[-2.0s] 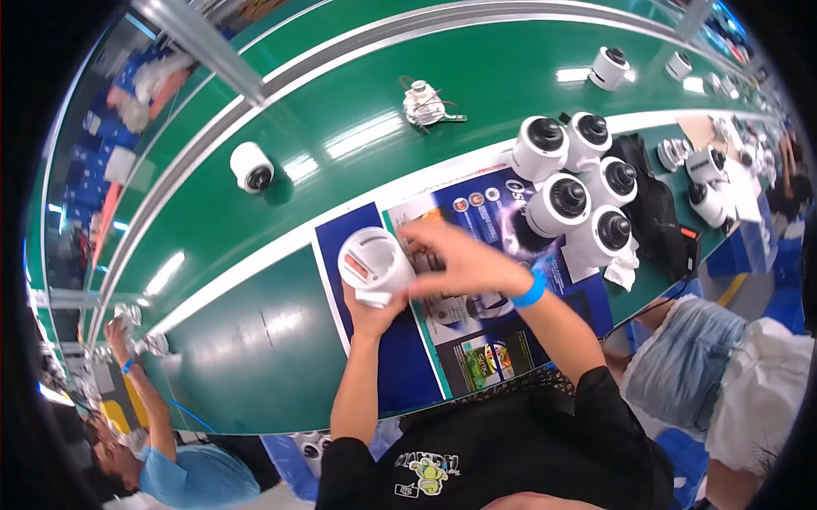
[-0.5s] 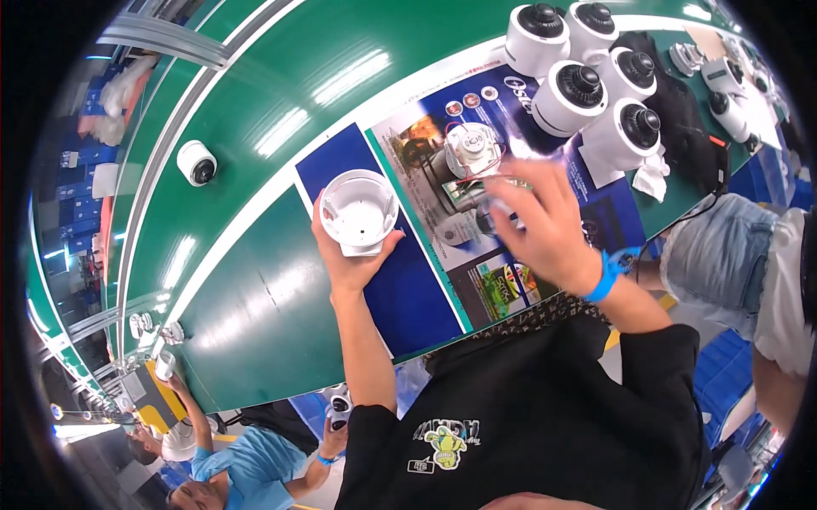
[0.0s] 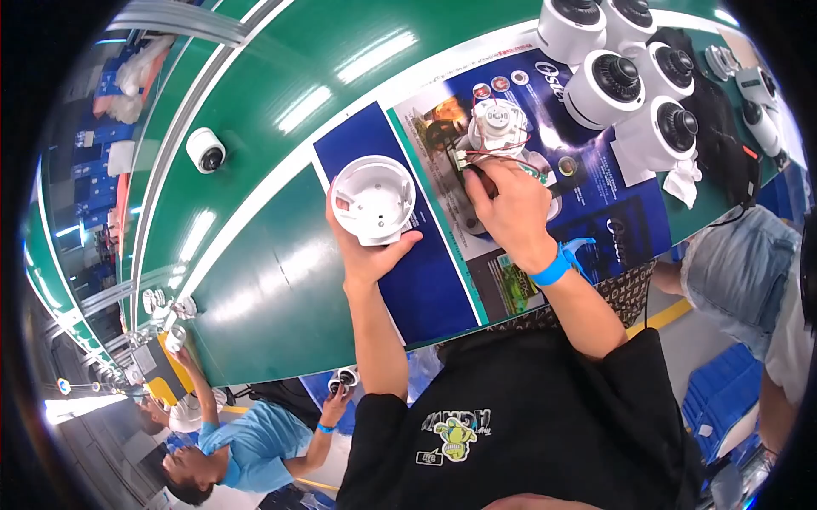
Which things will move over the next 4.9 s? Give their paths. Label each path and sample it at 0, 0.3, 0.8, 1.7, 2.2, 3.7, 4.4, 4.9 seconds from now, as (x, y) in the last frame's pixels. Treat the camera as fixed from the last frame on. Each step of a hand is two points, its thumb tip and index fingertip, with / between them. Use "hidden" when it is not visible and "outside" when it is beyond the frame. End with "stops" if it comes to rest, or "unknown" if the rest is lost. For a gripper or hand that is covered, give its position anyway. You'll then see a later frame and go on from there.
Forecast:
white dome camera housing: (374, 200) (414, 202) (444, 229) (443, 218) (417, 227) stops
white motor base with wires: (498, 127) (498, 127) (498, 127) (498, 127) (488, 155) (464, 148) stops
long green circuit board: (492, 162) (518, 189) (558, 216) (499, 247) (463, 242) (444, 226) (461, 236) (459, 234)
left hand: (421, 240)/(334, 184) (441, 234)/(370, 171) (463, 267)/(419, 199) (467, 253)/(427, 207) (441, 263)/(391, 204) (433, 268)/(394, 196) (432, 260)/(382, 199) (430, 256)/(387, 199)
right hand: (467, 177)/(473, 164) (508, 214)/(505, 207) (585, 244)/(580, 217) (518, 272)/(502, 244) (491, 255)/(469, 237) (480, 224)/(468, 208) (482, 266)/(472, 235) (483, 273)/(473, 254)

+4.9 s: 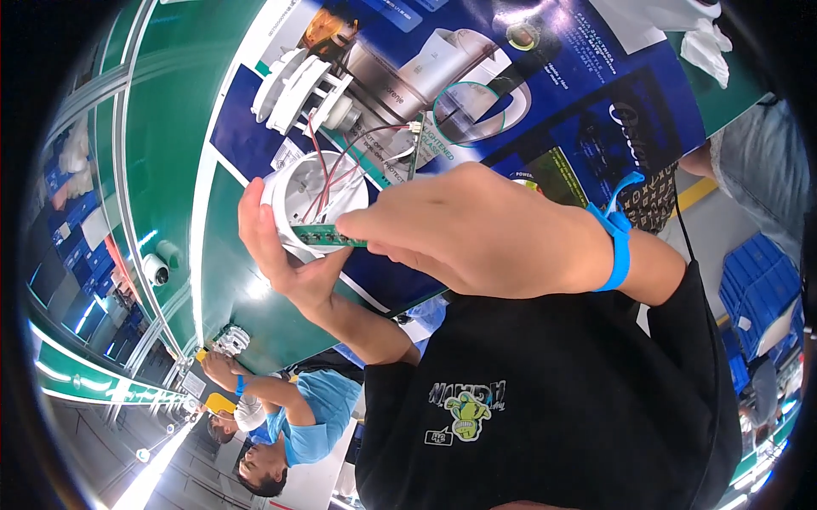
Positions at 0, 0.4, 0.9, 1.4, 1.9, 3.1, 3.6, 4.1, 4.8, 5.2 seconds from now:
white dome camera housing: (315, 204) (303, 200) (309, 187) (334, 180) (344, 173) (344, 172) (343, 176) (344, 182) stops
long green circuit board: (328, 236) (314, 209) (280, 190) (303, 192) (315, 185) (315, 182) (315, 185) (318, 193) stops
narrow green circuit board: (416, 150) (416, 150) (416, 150) (404, 165) (393, 177) (405, 170) (399, 168) (395, 164) (395, 172) (395, 173)
left hand: (360, 219)/(260, 199) (360, 214)/(273, 184) (289, 195)/(273, 153) (340, 175)/(305, 142) (337, 170)/(309, 139) (378, 209)/(308, 127) (373, 202)/(315, 129) (365, 208)/(321, 140) (366, 213)/(316, 139) (363, 211)/(315, 138)
right hand: (401, 254)/(374, 237) (328, 223)/(322, 201) (311, 104)/(331, 104) (416, 183)/(398, 139) (405, 194)/(407, 106) (433, 185)/(425, 175) (436, 169)/(443, 179) (429, 152)/(452, 161) (439, 167)/(459, 182) (438, 172)/(457, 182)

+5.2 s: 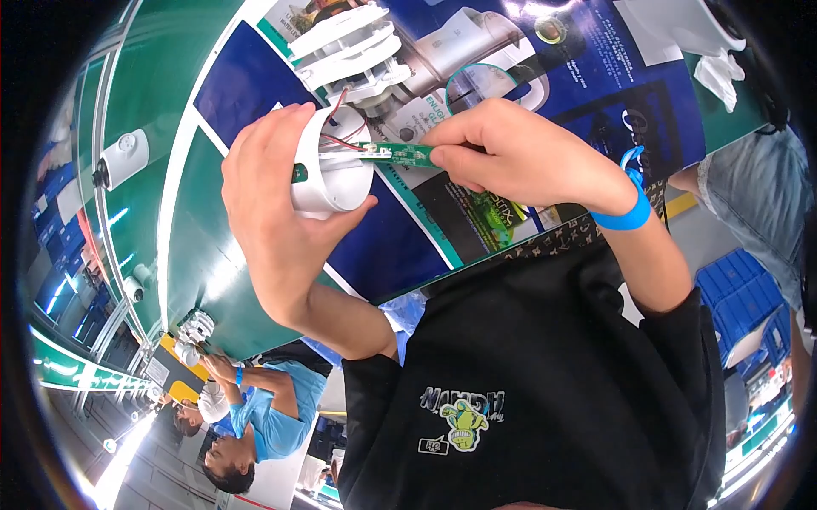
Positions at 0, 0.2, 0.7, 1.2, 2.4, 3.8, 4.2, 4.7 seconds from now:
white dome camera housing: (331, 161) (332, 163) (329, 165) (329, 157) (322, 144) (352, 159) (356, 157) (334, 167)
white motor base with wires: (347, 55) (347, 55) (347, 55) (347, 55) (347, 55) (287, 179) (295, 181) (268, 242)
long green circuit board: (300, 172) (300, 177) (296, 178) (296, 166) (285, 154) hidden hidden hidden
narrow green circuit board: (397, 154) (396, 157) (390, 153) (336, 149) (326, 140) hidden hidden hidden
left hand: (351, 195)/(313, 105) (353, 199)/(314, 111) (352, 200)/(313, 114) (357, 191)/(313, 106) (359, 166)/(297, 98) (380, 233)/(273, 109) (354, 277)/(265, 161) (333, 267)/(264, 276)
right hand: (443, 159)/(460, 172) (440, 162)/(450, 167) (430, 154)/(442, 161) (362, 144)/(381, 146) (339, 136)/(366, 149) (392, 260)/(277, 53) (366, 220)/(285, 95) (341, 206)/(299, 111)

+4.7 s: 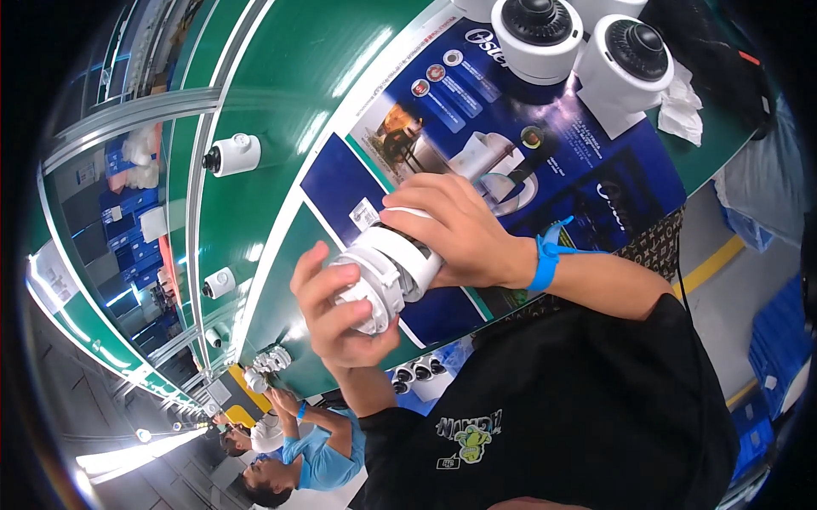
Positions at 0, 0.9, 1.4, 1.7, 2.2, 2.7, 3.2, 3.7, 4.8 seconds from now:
white dome camera housing: (406, 249) (411, 239) (416, 250) (424, 252) (420, 217) (255, 151) (246, 133) (218, 204) (218, 204)
white motor base with wires: (366, 286) (361, 247) (362, 260) (383, 259) (391, 227) (251, 137) (244, 123) hidden hidden
white motor base with wires: hidden hidden hidden hidden (269, 52) (269, 52) (269, 52) (253, 84) (454, 101)
left hand: (401, 309)/(364, 300) (381, 269)/(331, 230) (384, 266)/(359, 229) (440, 284)/(395, 220) (423, 215)/(380, 184) (261, 122)/(256, 117) (239, 110)/(241, 117) (294, 87)/(261, 74) (468, 141)/(409, 80)
right hand: (410, 273)/(385, 217) (425, 269)/(400, 197) (432, 275)/(394, 211) (432, 274)/(405, 213) (422, 258)/(408, 181) (432, 211)/(416, 161) (431, 212)/(417, 181) (427, 204)/(416, 180) (459, 125)/(472, 80)

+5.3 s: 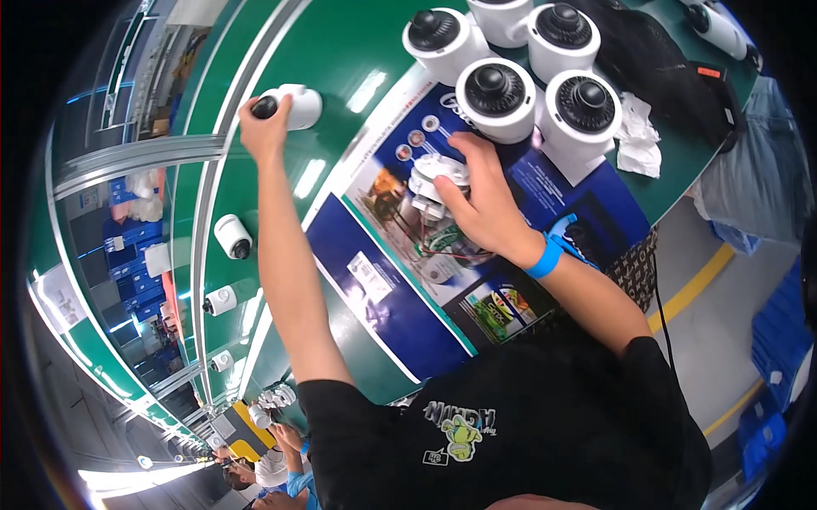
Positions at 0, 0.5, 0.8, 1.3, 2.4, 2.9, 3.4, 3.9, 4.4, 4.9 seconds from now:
white dome camera housing: (288, 108) (337, 276) (357, 283) (371, 281) (369, 295) (372, 294) (376, 304) (382, 300) stops
narrow green circuit board: (290, 136) (290, 136) (290, 136) (290, 136) (461, 234) (451, 253) (443, 269) (442, 283) stops
left hand: (290, 97)/(252, 101) (349, 296)/(309, 284) (383, 304)/(326, 279) (396, 295)/(346, 255) (407, 300)/(356, 269) (408, 300)/(353, 269) (414, 315)/(364, 275) (418, 318)/(376, 276) stops
right hand: (440, 183)/(454, 141) (486, 244)/(476, 234) (485, 293)/(465, 275) (472, 253)/(457, 227) (495, 240)/(480, 227) (466, 232)/(468, 217) (454, 254)/(458, 237) (462, 270)/(460, 260) (465, 270)/(465, 261) (462, 269)/(464, 266)

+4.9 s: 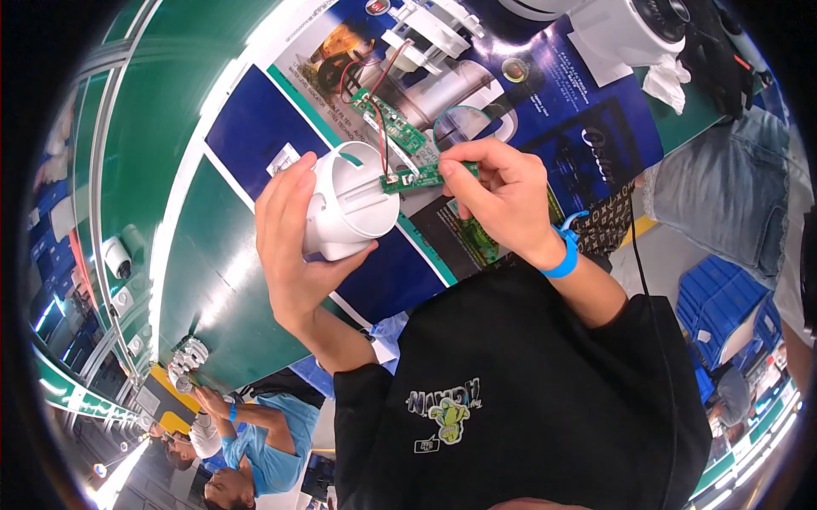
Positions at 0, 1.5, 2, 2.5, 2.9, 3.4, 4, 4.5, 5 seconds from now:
white dome camera housing: (350, 200) (358, 186) (347, 180) (344, 174) (333, 175) (326, 170) (315, 170) (306, 170) (314, 174)
narrow green circuit board: (419, 178) (388, 173) (369, 175) (360, 171) (348, 174) (341, 171) hidden hidden hidden
long green circuit board: (389, 124) (389, 124) (389, 124) (387, 126) (375, 124) (388, 133) (353, 141) (315, 144) (322, 141)
left hand: (366, 236)/(318, 167) (365, 228)/(329, 151) (362, 222)/(315, 146) (356, 216)/(303, 137) (354, 215)/(287, 138) (355, 214)/(277, 135) unknown
right hand: (443, 167)/(443, 163) (393, 172)/(396, 161) (378, 152)/(391, 184) (387, 103)/(392, 101) (386, 137)/(389, 114) (412, 121)/(405, 114) (341, 104)/(361, 105) (343, 93)/(338, 94) (346, 94)/(352, 96)

